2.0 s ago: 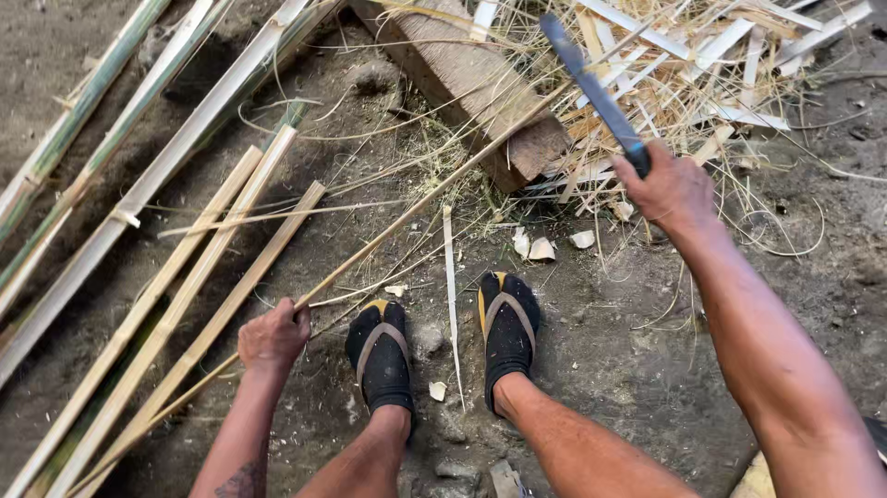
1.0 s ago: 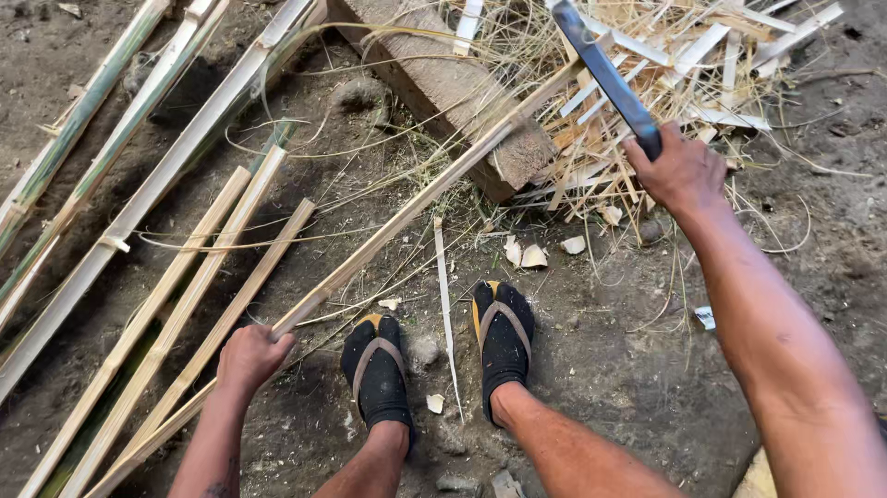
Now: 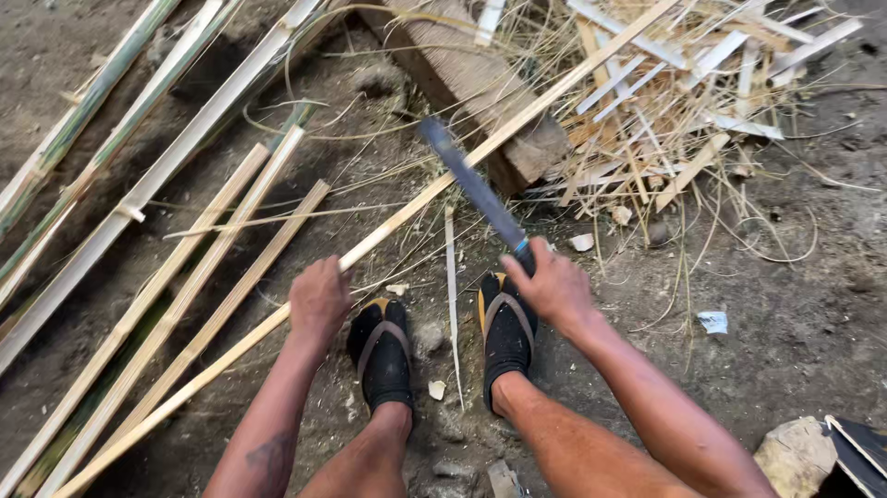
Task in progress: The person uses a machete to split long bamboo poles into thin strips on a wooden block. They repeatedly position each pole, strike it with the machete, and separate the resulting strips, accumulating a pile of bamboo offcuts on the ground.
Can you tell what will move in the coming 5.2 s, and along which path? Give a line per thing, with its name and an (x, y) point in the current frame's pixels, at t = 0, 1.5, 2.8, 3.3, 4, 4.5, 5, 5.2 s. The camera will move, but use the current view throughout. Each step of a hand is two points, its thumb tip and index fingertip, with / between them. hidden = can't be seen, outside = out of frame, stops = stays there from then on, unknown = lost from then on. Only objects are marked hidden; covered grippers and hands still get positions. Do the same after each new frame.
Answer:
machete with dark handle: (486, 202) (432, 232) (546, 147) (504, 179) (428, 273) (434, 278) (594, 194) (567, 200)
pale shaved bamboo strip: (346, 260) (365, 258) (360, 274) (350, 276) (354, 272) (320, 306) (290, 317) (304, 309)
left hand: (349, 278)/(338, 272) (374, 258)/(364, 268) (361, 284)/(353, 260) (361, 283)/(343, 290) (364, 274)/(349, 288) (328, 305)/(320, 310) (336, 222)/(333, 178) (395, 183)/(377, 148)
right hand: (502, 266)/(529, 267) (479, 275)/(508, 265) (566, 211)/(592, 218) (538, 240)/(568, 245) (484, 314)/(510, 303) (498, 300)/(516, 284) (588, 225)/(588, 241) (550, 239)/(559, 243)

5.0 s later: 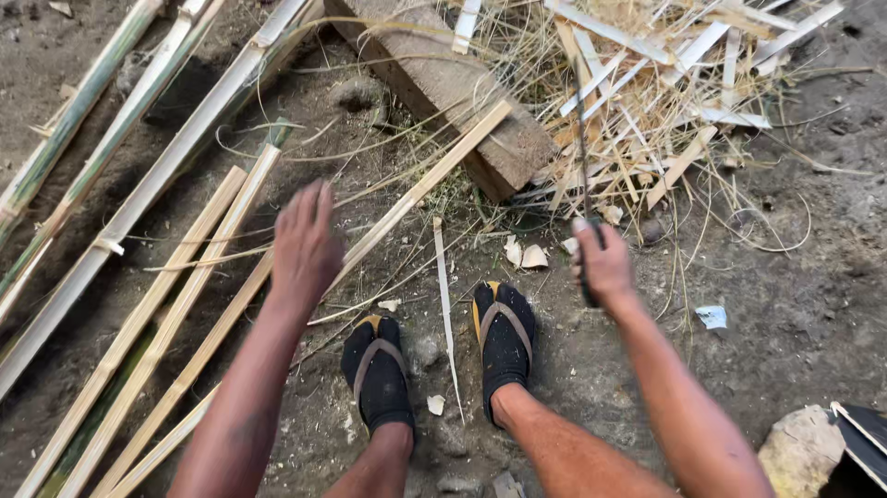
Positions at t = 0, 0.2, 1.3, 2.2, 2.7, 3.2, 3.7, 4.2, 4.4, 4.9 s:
machete with dark handle: (583, 194) (557, 201) (539, 212) (567, 272) stops
pale shaved bamboo strip: (284, 325) (298, 317) (302, 299) (235, 384) (288, 401) (220, 266) (405, 27) (216, 65) outside (385, 185)
left hand: (328, 229)/(323, 185) (387, 188)/(367, 154) (455, 183)/(447, 181) (256, 376)/(248, 378) (301, 385)/(296, 385) (428, 256)/(415, 283) (569, 201)/(401, 56) (228, 38)/(261, 85) outside/(372, 12) (360, 237)/(344, 242)
right hand: (579, 225)/(580, 241) (541, 240)/(551, 243) (542, 262)/(546, 276) (478, 281)/(483, 247) (478, 222)/(500, 227) (571, 188)/(590, 226) (524, 234)/(473, 200) (399, 243)/(352, 202) (441, 201)/(382, 149) (550, 88)/(499, 61)

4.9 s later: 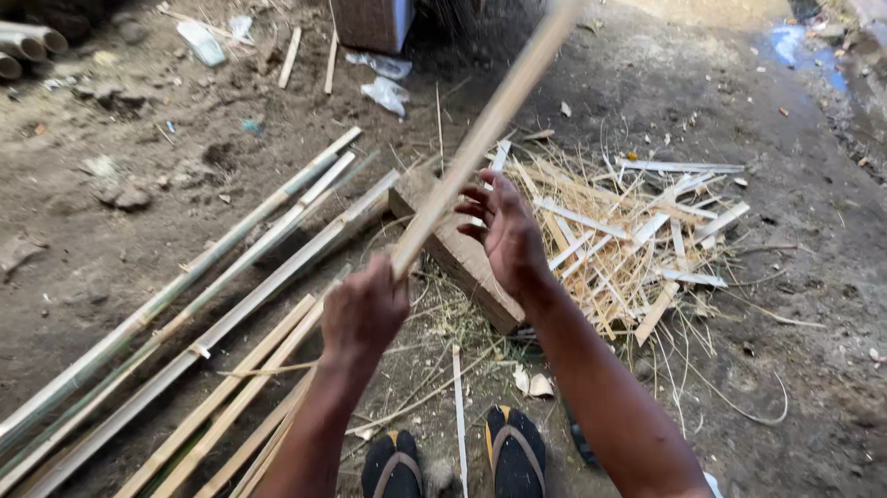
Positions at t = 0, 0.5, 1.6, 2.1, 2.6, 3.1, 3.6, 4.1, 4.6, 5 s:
machete with dark handle: (571, 394) (571, 394) (525, 262) (550, 250) (480, 283) (494, 255) (553, 211) (567, 200) (479, 282) (508, 260)
pale shaved bamboo strip: (416, 242) (420, 301) (416, 309) (404, 331) (393, 356) (380, 355) (367, 371) (362, 379) (385, 358) (386, 360)
left hand: (398, 271)/(388, 278) (364, 364)/(347, 338) (417, 306)/(417, 303) (450, 305)/(436, 290) (409, 352)/(398, 351) (395, 354)/(388, 355) (372, 372)/(364, 372) (373, 383)/(364, 378) (397, 361)/(387, 362) (404, 361)/(387, 355)
right hand: (502, 186)/(479, 177) (528, 301)/(536, 306) (531, 330)/(551, 323) (538, 329)/(549, 329) (509, 342)/(531, 338) (525, 325)/(549, 316) (565, 267)/(588, 269) (590, 258)/(611, 264) (510, 351)/(534, 344) (536, 323)/(560, 321)

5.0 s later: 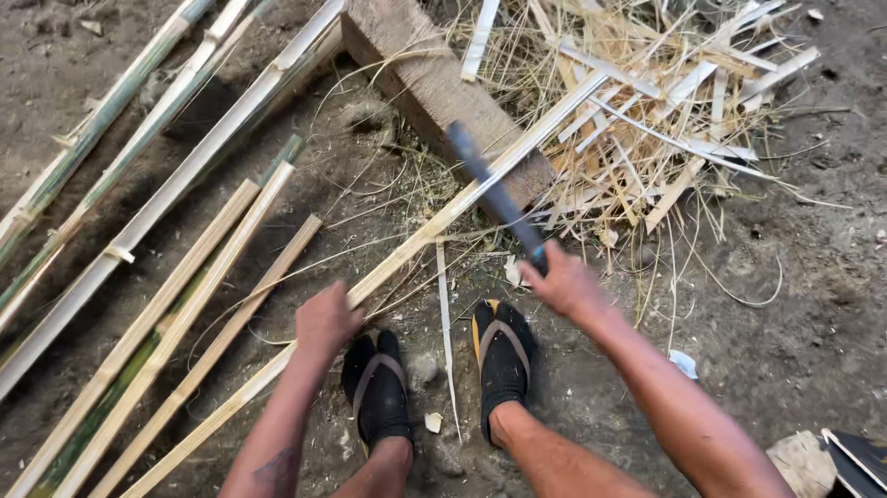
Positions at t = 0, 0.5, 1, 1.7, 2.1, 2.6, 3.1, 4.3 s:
machete with dark handle: (502, 202) (647, 131) (461, 237) (499, 204) (569, 139) (600, 146) (455, 230) (475, 220)
pale shaved bamboo strip: (344, 304) (316, 323) (358, 294) (333, 316) (315, 329) (317, 335) (360, 289) (364, 286)
left hand: (365, 305)/(343, 298) (339, 314)/(321, 311) (371, 291)/(354, 301) (340, 318)/(327, 319) (327, 332)/(313, 339) (326, 331)/(313, 333) (381, 279)/(365, 290) (373, 278)/(359, 284)
right hand: (522, 261)/(548, 256) (627, 205)/(647, 208) (492, 297)/(522, 282) (529, 253)/(557, 253) (585, 203)/(614, 208) (615, 201)/(639, 211) (479, 291)/(507, 288) (500, 275)/(524, 283)

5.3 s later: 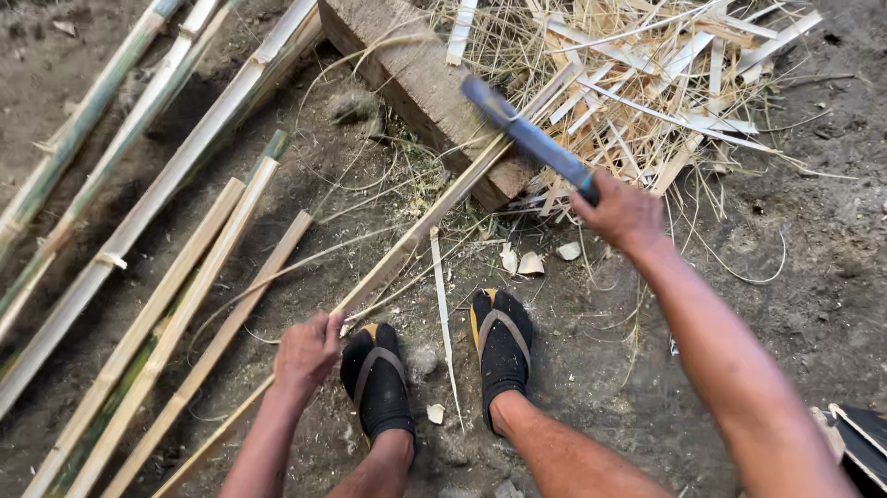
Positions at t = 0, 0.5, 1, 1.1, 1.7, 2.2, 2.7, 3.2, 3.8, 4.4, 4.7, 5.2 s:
machete with dark handle: (539, 144) (594, 111) (441, 237) (464, 217) (435, 267) (421, 281) (518, 166) (557, 134) (576, 156) (500, 200) stops
pale shaved bamboo strip: (333, 318) (325, 328) (373, 278) (373, 281) (348, 300) (337, 301) (324, 303) (318, 325) (289, 338) (146, 458) (31, 486) (69, 396)
bunch of thin bamboo shavings: (395, 288) (395, 288) (395, 288) (395, 288) (395, 288) (395, 288) (395, 288) (395, 288) (395, 288) (395, 288) (395, 288) (362, 224)
left hand: (340, 312)/(332, 337) (327, 327)/(316, 349) (375, 277)/(369, 284) (374, 278)/(370, 285) (349, 306)/(336, 318) (339, 313)/(326, 323) (356, 307)/(324, 289) (342, 309)/(327, 312) (320, 330)/(299, 327) (275, 329)/(275, 334) (154, 394)/(156, 400) (248, 292)/(213, 274)
right hand: (562, 200)/(590, 207) (605, 161)/(627, 176) (487, 286)/(516, 279) (491, 278)/(519, 269) (501, 280)/(523, 272) (482, 300)/(502, 280) (542, 230)/(567, 239) (569, 193)/(595, 203) (567, 212)/(593, 210) (406, 201)/(400, 189) (263, 256)/(239, 241) (368, 217)/(369, 214)

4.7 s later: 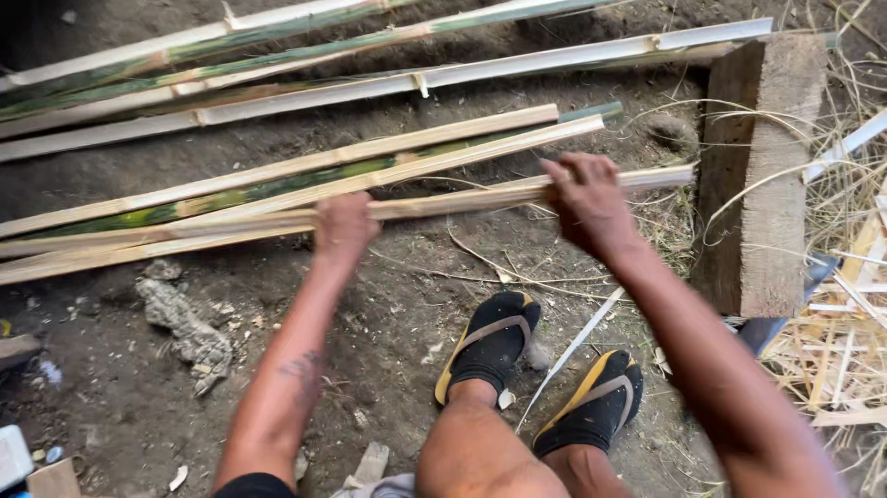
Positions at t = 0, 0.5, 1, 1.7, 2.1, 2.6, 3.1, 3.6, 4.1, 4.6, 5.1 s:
machete with dark handle: (779, 315) (779, 315) (779, 315) (779, 315) (779, 315) (779, 315) (779, 315) (805, 360) (811, 407) (807, 350) (761, 339)
pale shaved bamboo strip: (319, 219) (385, 183) stops
green-skinned bamboo slat with white inner face: (392, 84) (392, 84) (392, 84) (392, 84) (392, 84) (427, 80) (698, 216) (673, 224) (726, 268) (748, 281) (750, 260)
bunch of thin bamboo shavings: (513, 277) (573, 224) (585, 277) (751, 196) (825, 182) stops
left hand: (365, 211)/(364, 217) (501, 210)/(495, 177) (542, 274)/(554, 263) (584, 252)/(596, 226) (451, 140)/(450, 114) (420, 82)/(424, 81) (643, 244)/(669, 188) (562, 230)/(563, 217) (600, 268)/(601, 233) (694, 301)/(717, 267) (592, 284)/(575, 262)
right hand: (544, 199)/(544, 174) (622, 238)/(625, 236) (582, 317)/(586, 321) outside (504, 169)/(523, 169) (502, 161)/(500, 155) (834, 227)/(840, 219) (723, 380)/(780, 382) (776, 418)/(767, 414) (740, 412)/(763, 411) (717, 399)/(748, 392)

